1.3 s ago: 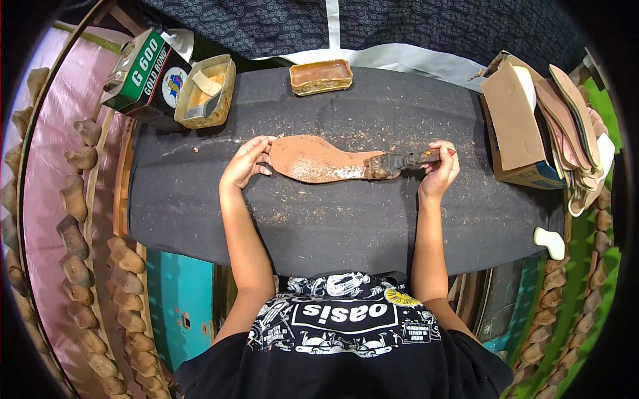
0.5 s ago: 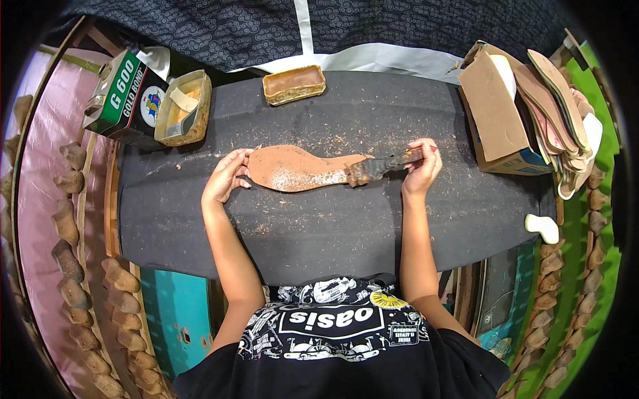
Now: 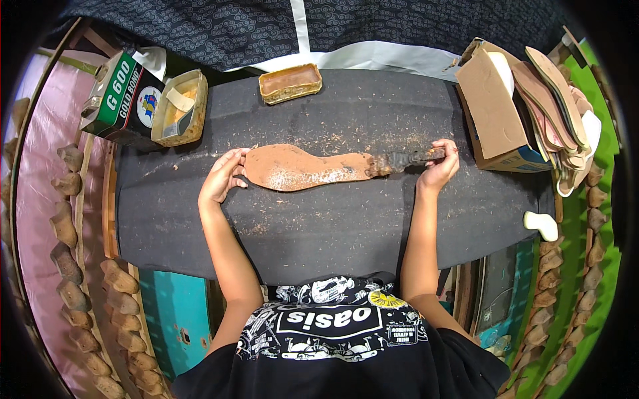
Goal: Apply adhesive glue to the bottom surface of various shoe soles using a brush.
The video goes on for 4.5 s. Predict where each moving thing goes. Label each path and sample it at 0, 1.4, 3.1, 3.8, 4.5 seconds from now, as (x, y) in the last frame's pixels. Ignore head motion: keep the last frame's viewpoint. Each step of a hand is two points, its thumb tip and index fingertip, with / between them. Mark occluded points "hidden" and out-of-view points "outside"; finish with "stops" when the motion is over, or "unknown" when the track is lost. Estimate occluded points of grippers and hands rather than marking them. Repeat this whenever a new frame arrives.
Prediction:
brown shoe sole: hidden (307, 169) (312, 166) (314, 162) (316, 157)
glue brush with red-tipped handle: (406, 160) (400, 149) (396, 144) (316, 74) (320, 73)
right hand: (452, 145)/(439, 144) (445, 139)/(431, 138) (436, 132)/(425, 132) (343, 58)/(336, 65) (359, 112)/(344, 128)

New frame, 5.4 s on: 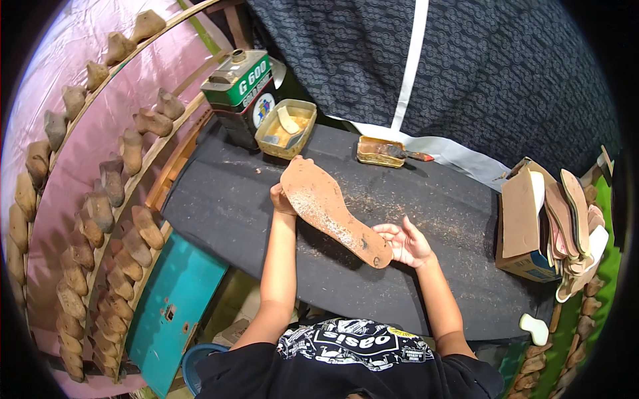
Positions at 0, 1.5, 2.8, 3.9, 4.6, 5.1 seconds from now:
brown shoe sole: (332, 214) (226, 379) hidden hidden hidden hidden
tan shoe sole: (579, 276) (579, 276) (579, 276) (579, 276) (582, 282) (566, 287)
left hand: (276, 185)/(301, 156) outside (448, 278)/(447, 273) (561, 283)/(560, 276) (561, 296)/(559, 289) (552, 289)/(552, 282)
right hand: (405, 215)/(374, 229) (262, 352)/(271, 356) (496, 283)/(484, 282) (568, 289)/(567, 288) (567, 296)/(570, 292) (527, 317)/(538, 310)

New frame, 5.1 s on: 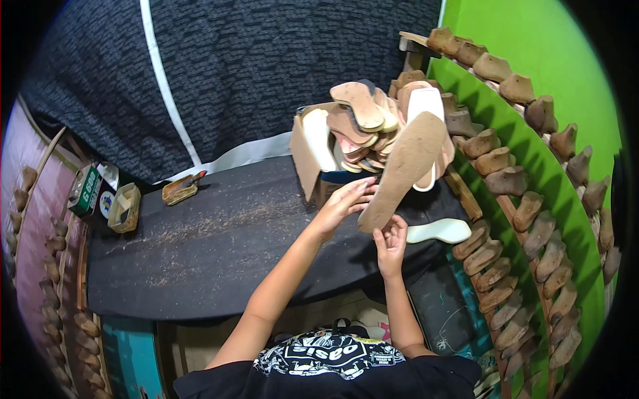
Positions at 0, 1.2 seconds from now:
tan shoe sole: (402, 172) (185, 256)
left hand: (364, 188)/(374, 180) (151, 255)/(159, 248)
right hand: (378, 230)/(391, 215) (225, 222)/(223, 221)

